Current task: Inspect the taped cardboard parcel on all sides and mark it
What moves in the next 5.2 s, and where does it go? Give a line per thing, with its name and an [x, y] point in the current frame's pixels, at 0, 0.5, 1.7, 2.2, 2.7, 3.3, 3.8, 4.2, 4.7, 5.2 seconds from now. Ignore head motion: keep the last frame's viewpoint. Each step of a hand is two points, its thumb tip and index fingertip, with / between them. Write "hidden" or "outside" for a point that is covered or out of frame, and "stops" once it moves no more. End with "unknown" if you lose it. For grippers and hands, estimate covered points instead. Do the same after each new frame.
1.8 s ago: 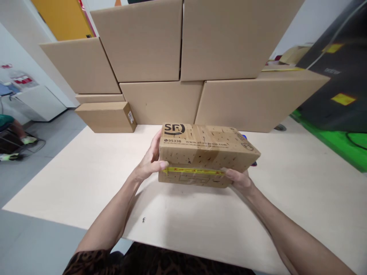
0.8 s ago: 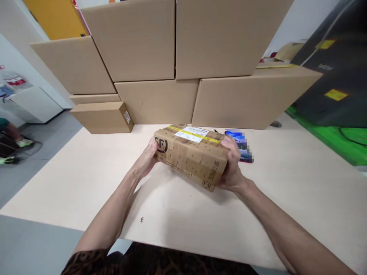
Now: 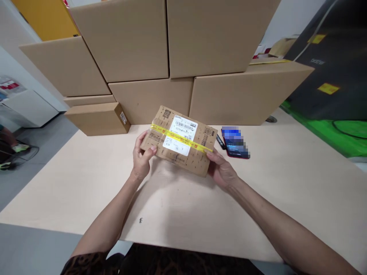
cardboard parcel with yellow tape: [179, 141] [185, 148] [193, 148] [199, 145] [203, 147] [199, 149] [199, 150] [199, 149] [180, 143] [193, 143]
left hand: [154, 145]/[148, 132] [154, 144]/[162, 136] [172, 164]/[162, 134] [185, 176]/[165, 140] [187, 177]/[165, 139] [191, 169]/[181, 152] [189, 167]/[186, 147] [189, 169]/[185, 145] [176, 167]/[154, 124] [192, 178]/[190, 127]
right hand: [205, 151]/[201, 143] [209, 158]/[205, 136] [218, 148]/[227, 125] [166, 170]/[166, 142] [175, 171]/[177, 144] [199, 152]/[198, 141] [212, 148]/[209, 134] [217, 151]/[211, 138] [201, 162]/[198, 137] [208, 159]/[202, 141]

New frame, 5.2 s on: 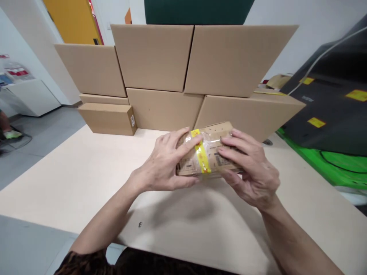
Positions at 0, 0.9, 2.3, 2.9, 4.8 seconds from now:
cardboard parcel with yellow tape: [205, 151] [212, 156] [196, 172] [192, 171] [210, 161]
left hand: [200, 184]/[203, 137] [208, 162]/[202, 142] [190, 193]/[193, 159] [176, 198]/[163, 143] unknown
right hand: [219, 167]/[217, 150] [221, 151]/[212, 145] [215, 171]/[206, 161] [204, 179]/[200, 165] [214, 187]/[251, 138]

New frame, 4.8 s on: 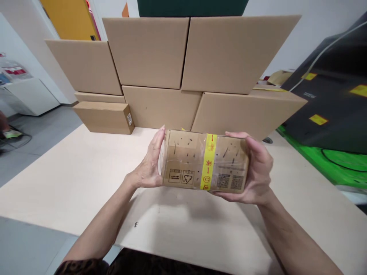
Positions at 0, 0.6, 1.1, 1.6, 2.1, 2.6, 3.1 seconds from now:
cardboard parcel with yellow tape: [205, 161] [178, 161] [204, 145] [194, 147] [186, 144] [190, 142] [194, 148]
right hand: [209, 188]/[247, 137] [195, 181]/[203, 151] [222, 171]/[256, 122] [231, 132]/[206, 137] [237, 137]/[208, 141] [231, 138]/[217, 150] [215, 142]/[213, 146]

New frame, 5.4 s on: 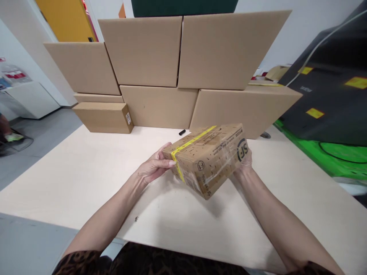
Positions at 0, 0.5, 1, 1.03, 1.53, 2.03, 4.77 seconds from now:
cardboard parcel with yellow tape: [206, 158] [208, 162] [217, 160] [215, 160] [190, 141] [191, 142] [191, 145]
left hand: [175, 165]/[175, 143] [177, 166]/[185, 156] [172, 151]/[180, 151] [173, 152]/[180, 152] [161, 146]/[160, 136] [161, 151]/[162, 136] [171, 167]/[165, 133]

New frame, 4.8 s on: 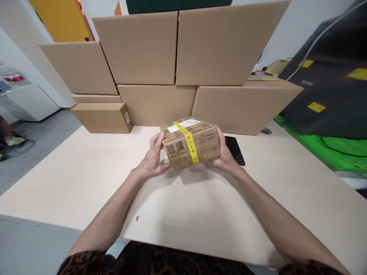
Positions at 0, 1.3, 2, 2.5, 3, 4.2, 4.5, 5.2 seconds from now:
cardboard parcel with yellow tape: [190, 144] [181, 136] [169, 139] [172, 138] [176, 136] [180, 139] [179, 138] [183, 140]
black marker pen: hidden [219, 143] [219, 143] [219, 143] [217, 142] [276, 127] [291, 134] [267, 131]
left hand: [171, 166]/[164, 132] [182, 180]/[153, 133] [178, 166]/[135, 130] [167, 159]/[145, 121] [168, 162]/[147, 121] [170, 166]/[149, 123] [169, 166]/[149, 123] [169, 168]/[151, 125]

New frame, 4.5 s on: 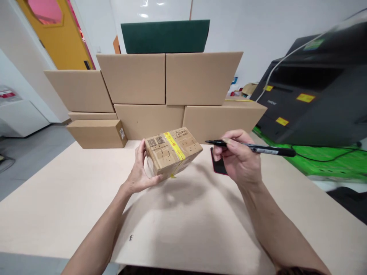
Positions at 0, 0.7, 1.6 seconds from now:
black marker pen: [251, 147] [236, 145] [205, 186]
right hand: [223, 141]/[225, 142] [202, 139]/[208, 148] [209, 180]/[202, 184]

